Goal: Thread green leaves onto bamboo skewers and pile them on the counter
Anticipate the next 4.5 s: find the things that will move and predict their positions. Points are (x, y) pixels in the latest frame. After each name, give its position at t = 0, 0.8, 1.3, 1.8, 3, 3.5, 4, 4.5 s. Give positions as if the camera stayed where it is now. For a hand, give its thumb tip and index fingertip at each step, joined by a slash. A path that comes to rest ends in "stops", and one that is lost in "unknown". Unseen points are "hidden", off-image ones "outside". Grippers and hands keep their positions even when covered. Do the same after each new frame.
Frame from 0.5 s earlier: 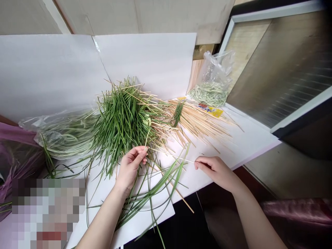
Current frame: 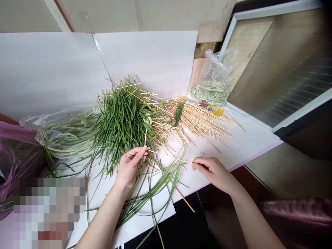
bamboo skewer threaded with chives: (170, 157) (169, 158) (170, 158) (170, 158) (163, 160) (165, 161) (165, 173) (160, 175)
single chive leaf: (142, 159) (142, 160) (143, 160) (144, 161) (150, 168) (157, 171) hidden hidden
left hand: (146, 150)/(147, 148) (148, 151)/(147, 149) (148, 151)/(147, 151) (149, 153)/(149, 152) (156, 157)/(154, 159) (160, 159)/(161, 156) (133, 151)/(155, 154) unknown
right hand: (195, 165)/(196, 173) (194, 165)/(196, 174) (193, 165)/(196, 175) (193, 165)/(195, 174) (185, 167)/(186, 177) (188, 167)/(190, 176) (191, 173)/(193, 183) (185, 175)/(189, 187)

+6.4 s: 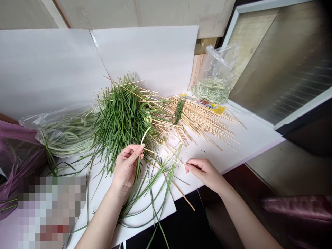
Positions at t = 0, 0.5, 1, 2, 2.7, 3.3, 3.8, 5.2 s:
bamboo skewer threaded with chives: (165, 157) (164, 157) (165, 157) (166, 161) (165, 163) (163, 158) (141, 112) (130, 95)
single chive leaf with curved pale stem: (139, 159) (139, 159) (139, 159) (149, 167) (158, 173) hidden hidden hidden
left hand: (144, 148)/(142, 147) (143, 147)/(142, 147) (143, 148)/(141, 148) (157, 156)/(153, 157) (164, 162)/(162, 163) (149, 150)/(152, 152) (92, 94)/(98, 99) (89, 98)/(85, 95)
right hand: (186, 165)/(190, 175) (186, 165)/(190, 175) (186, 165)/(190, 175) (185, 166)/(187, 176) (183, 168)/(186, 178) (190, 166)/(191, 170) (206, 158)/(201, 163) (202, 168)/(200, 173)

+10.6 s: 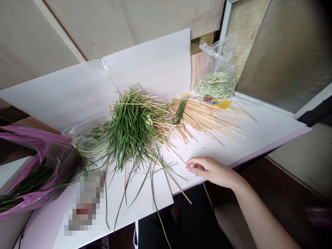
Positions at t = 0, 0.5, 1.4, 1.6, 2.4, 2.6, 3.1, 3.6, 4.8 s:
handful of green chives: hidden hidden (146, 147) (151, 160) (153, 163) (151, 164) (150, 170) stops
bamboo skewer: hidden hidden hidden hidden hidden hidden hidden (211, 140) (189, 158)
single chive leaf: hidden hidden hidden hidden hidden hidden hidden (148, 140) (134, 155)
right hand: (189, 169)/(189, 172) (189, 169)/(188, 171) (193, 160)/(191, 161) (193, 161)/(190, 161) (210, 145)/(211, 140) (212, 145)/(210, 141) (216, 145)/(214, 144) (220, 148)/(217, 145) (188, 159)/(192, 158)

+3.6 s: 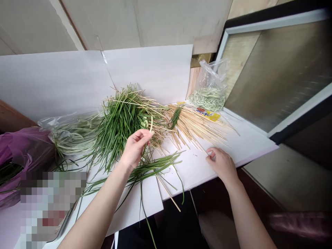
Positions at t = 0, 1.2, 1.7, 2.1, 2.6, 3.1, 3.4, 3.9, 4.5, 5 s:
bamboo skewer: (202, 149) (182, 164) (192, 174) (169, 165) (169, 166) (169, 166) (170, 166) (166, 167) (164, 168) (176, 162)
single chive leaf: (145, 142) (127, 156) (134, 163) (131, 164) (133, 165) (133, 166) (133, 166) (132, 164) (140, 175) (165, 169)
left hand: (154, 134)/(151, 136) (131, 144)/(133, 149) (138, 148)/(142, 149) (134, 147)/(136, 150) (137, 148)/(139, 151) (138, 149)/(141, 153) (139, 149)/(142, 153) (136, 147)/(138, 151) (152, 160)/(150, 164) (158, 174)/(163, 160)
right hand: (210, 157)/(207, 154) (181, 165)/(184, 164) (187, 169)/(192, 176) (174, 171)/(175, 177) (176, 171)/(176, 176) (176, 171)/(175, 177) (177, 171)/(175, 175) (172, 173)/(170, 176) (169, 175)/(167, 178) (178, 170)/(178, 173)

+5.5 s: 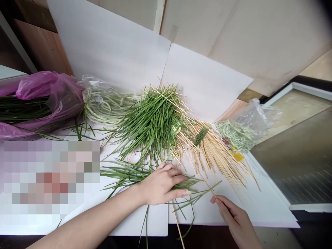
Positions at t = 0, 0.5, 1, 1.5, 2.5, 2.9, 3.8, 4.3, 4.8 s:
bamboo skewer: (211, 190) (209, 192) (199, 187) (200, 187) (200, 190) (191, 193) (190, 182) stops
single chive leaf: (195, 199) (194, 201) (191, 204) (191, 202) (187, 204) hidden hidden hidden hidden
single chive leaf: hidden hidden (165, 174) (167, 173) (182, 187) (181, 188) hidden hidden hidden
left hand: (187, 197)/(189, 179) (180, 180)/(180, 180) (177, 162)/(173, 163) (178, 158)/(181, 165) (190, 196)/(187, 172) (189, 197)/(191, 188) (177, 156)/(177, 154) stops
right hand: (218, 201)/(213, 202) (217, 203)/(212, 206) (208, 201)/(203, 205) (208, 200)/(203, 205) (204, 200)/(200, 204) (195, 199)/(189, 203) (200, 196)/(192, 200) (202, 196)/(192, 203) (203, 195)/(192, 202)

